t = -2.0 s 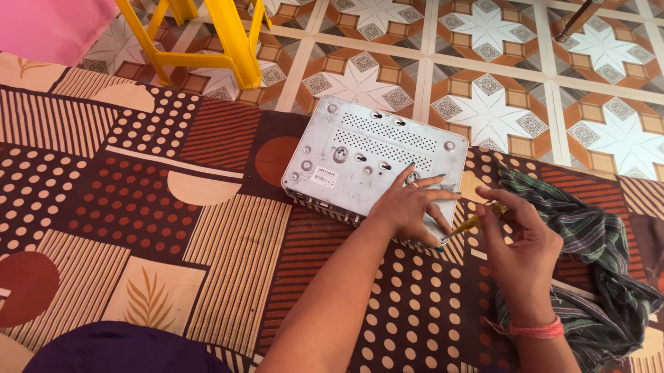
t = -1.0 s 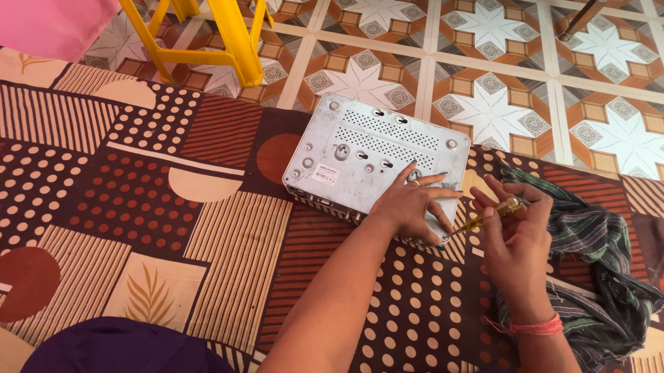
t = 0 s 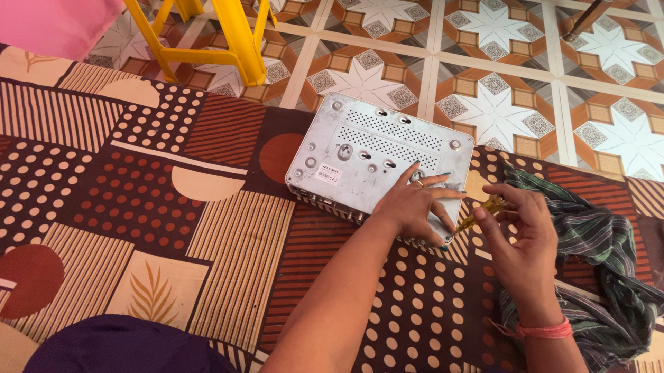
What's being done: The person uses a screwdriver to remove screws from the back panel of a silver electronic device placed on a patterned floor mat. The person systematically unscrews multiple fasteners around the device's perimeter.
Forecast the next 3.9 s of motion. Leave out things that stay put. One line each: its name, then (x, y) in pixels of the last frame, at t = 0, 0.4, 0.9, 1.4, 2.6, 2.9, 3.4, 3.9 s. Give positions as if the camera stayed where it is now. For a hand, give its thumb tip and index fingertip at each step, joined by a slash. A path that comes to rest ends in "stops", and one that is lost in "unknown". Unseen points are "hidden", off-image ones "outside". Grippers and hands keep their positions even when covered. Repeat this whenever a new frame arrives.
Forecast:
yellow-handled screwdriver: (476, 216) (491, 215) (510, 216) (512, 215) (500, 209) stops
small metal screw: (448, 238) (449, 240) (452, 235) (454, 231) (289, 179) (258, 170) hidden hidden
left hand: (437, 251)/(448, 236) (436, 252)/(448, 237) (444, 250)/(442, 239) (451, 235)/(445, 231) (235, 187)/(235, 184) (254, 174)/(255, 170) (256, 154)/(254, 152) (411, 191)/(409, 165)
right hand: (478, 213)/(489, 191) (505, 209)/(511, 184) (540, 208)/(551, 190) (542, 210)/(555, 193) (531, 204)/(544, 188) (529, 203)/(540, 187) stops

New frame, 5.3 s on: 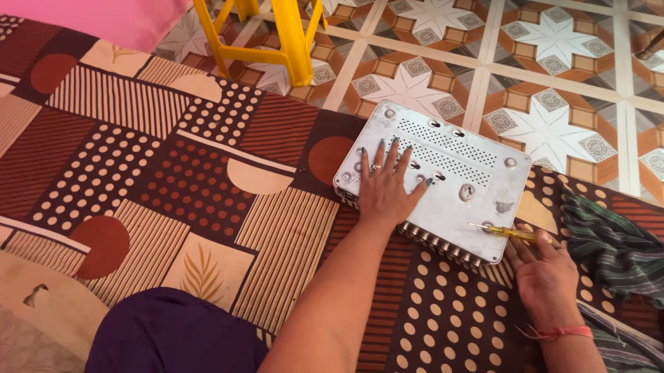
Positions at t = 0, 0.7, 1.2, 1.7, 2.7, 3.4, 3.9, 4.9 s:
silver electronic device: (433, 181) (424, 178) (411, 210) (412, 216) (410, 210) stops
yellow-handled screwdriver: (508, 232) (489, 226) (473, 255) (556, 232) (562, 208) (563, 194) (586, 198) (580, 190)
left hand: (425, 181)/(405, 146) (402, 157)/(360, 133) (385, 193)/(344, 166) (457, 205)/(437, 164) (492, 222)/(503, 186) (492, 221)/(495, 178) (494, 226)/(505, 186) (495, 225)/(495, 174)
right hand: (546, 235)/(541, 234) (530, 228)/(518, 230) (518, 254)/(508, 259) (599, 235)/(588, 237) (596, 212)/(601, 214) (579, 194)/(588, 193) (625, 196)/(618, 197) (589, 190)/(604, 183)

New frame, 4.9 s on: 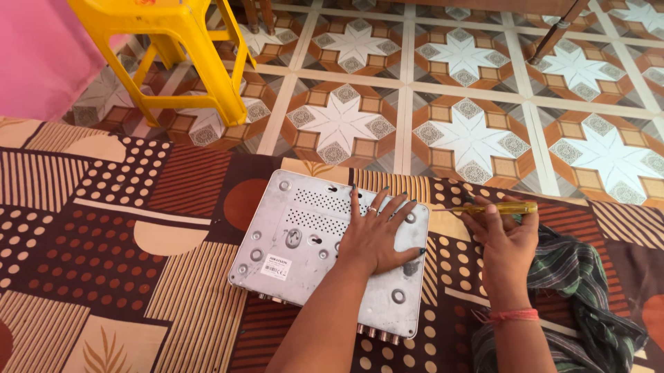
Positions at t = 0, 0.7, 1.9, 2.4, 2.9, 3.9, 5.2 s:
left hand: (419, 252)/(412, 201) (427, 254)/(428, 209) (425, 253)/(411, 197) (425, 251)/(427, 205) stops
right hand: (491, 208)/(504, 199) (489, 209)/(502, 206) (481, 207)/(498, 206) (479, 206)/(495, 203) (471, 200)/(483, 195) stops

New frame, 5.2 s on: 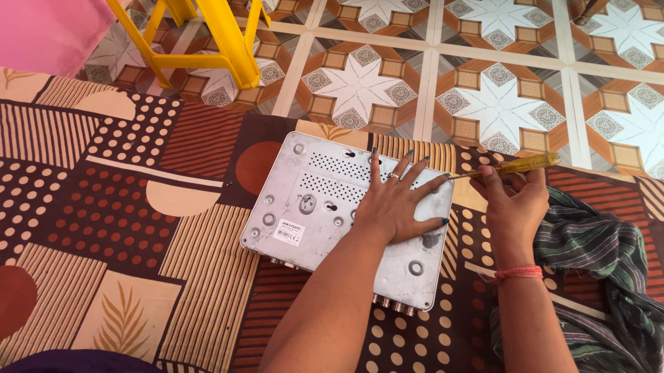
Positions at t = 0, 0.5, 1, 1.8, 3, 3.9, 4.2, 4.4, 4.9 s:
right hand: (488, 167)/(506, 158) (489, 167)/(504, 161) (490, 168)/(502, 159) (473, 173)/(474, 168) stops

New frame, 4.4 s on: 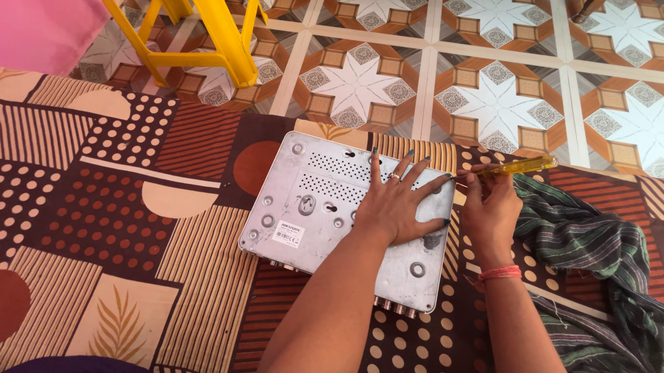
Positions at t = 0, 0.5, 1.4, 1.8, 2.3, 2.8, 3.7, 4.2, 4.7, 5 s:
yellow-handled screwdriver: (504, 169) (505, 170) (504, 167) (505, 169) (501, 167) (499, 169) (504, 169) (484, 165) (485, 167) (482, 145)
right hand: (471, 174)/(476, 168) (472, 176)/(477, 170) (469, 171)/(474, 166) (471, 174)/(474, 167) (468, 174)/(470, 168) (467, 177)/(470, 171) (471, 174)/(473, 170) (457, 174)/(465, 167) (455, 174)/(464, 172) (456, 165)/(461, 161)

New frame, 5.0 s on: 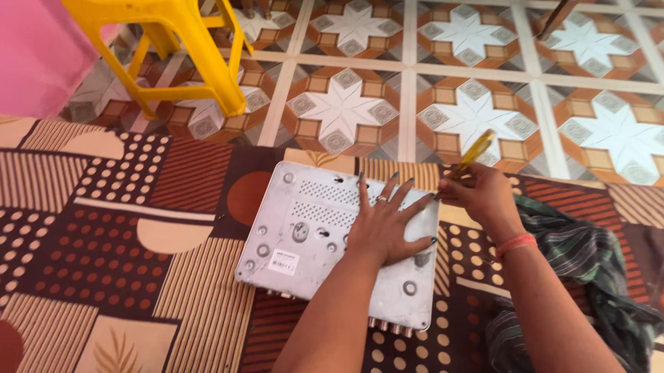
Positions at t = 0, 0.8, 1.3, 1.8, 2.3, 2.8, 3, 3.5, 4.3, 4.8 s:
yellow-handled screwdriver: (466, 163) (464, 167) (475, 184) (486, 186) (485, 180) (479, 174) (480, 171) (476, 172) stops
left hand: (429, 242)/(428, 196) (427, 239)/(417, 188) (438, 208)/(437, 193) (445, 202)/(439, 198) (445, 218)/(438, 187) stops
right hand: (443, 183)/(447, 178) (440, 187)/(448, 185) (443, 193)/(450, 189) (455, 191)/(460, 189) (472, 175)/(480, 175) (477, 172)/(480, 160) (475, 172)/(475, 162) (471, 174)/(465, 162) (467, 173)/(493, 133) (459, 172)/(491, 140)

